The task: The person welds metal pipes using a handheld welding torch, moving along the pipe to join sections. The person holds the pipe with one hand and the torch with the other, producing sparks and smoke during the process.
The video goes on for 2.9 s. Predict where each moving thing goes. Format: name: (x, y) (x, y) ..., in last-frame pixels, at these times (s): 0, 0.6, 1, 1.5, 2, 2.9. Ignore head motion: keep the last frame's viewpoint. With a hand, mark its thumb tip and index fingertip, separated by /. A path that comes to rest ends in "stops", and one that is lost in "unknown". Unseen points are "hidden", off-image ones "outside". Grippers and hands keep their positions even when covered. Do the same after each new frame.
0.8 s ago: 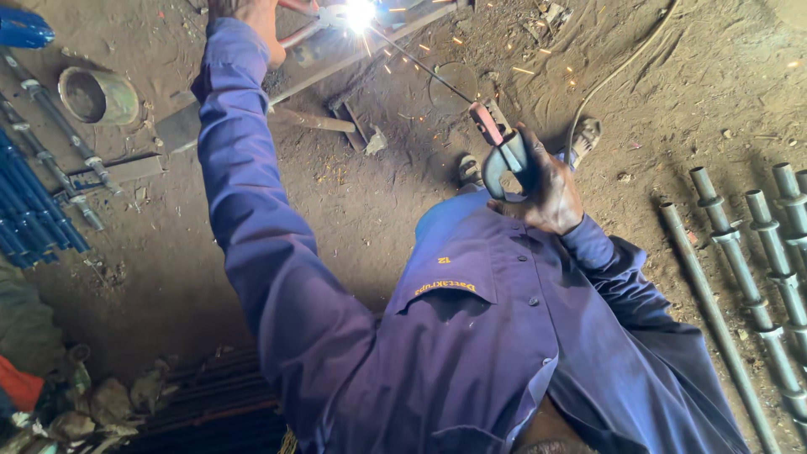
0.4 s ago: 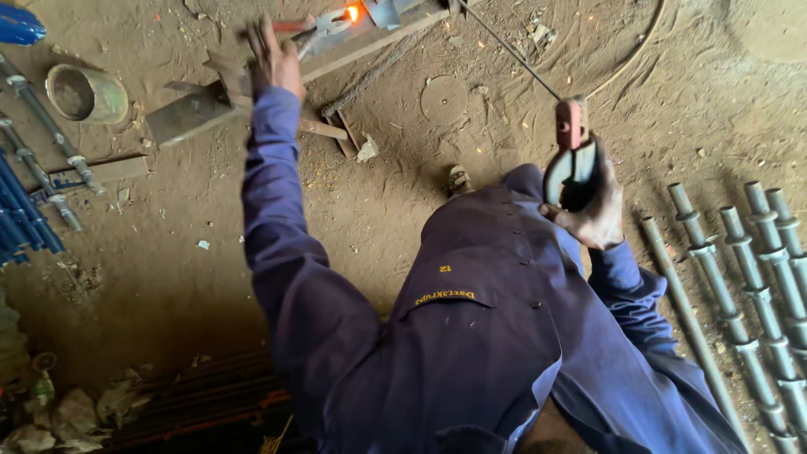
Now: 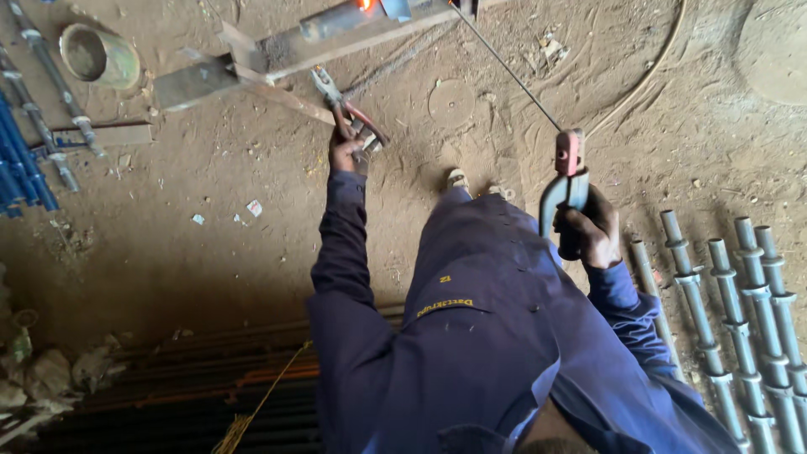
welding electrode holder with rod: (567, 183) (501, 188) (403, 205) (337, 199) (330, 188) (326, 181)
red-handled pliers: (340, 105) (317, 109) (231, 31) outside outside outside
left hand: (358, 141)/(346, 107) (332, 146)/(327, 126) (259, 69)/(222, 31) (269, 37)/(236, 4) (280, 39)/(252, 15) (276, 36)/(250, 18)
right hand: (567, 213)/(566, 191) (489, 214)/(492, 200) (390, 230)/(409, 208) (328, 229)/(354, 200) (323, 218)/(348, 189) (317, 210)/(340, 184)

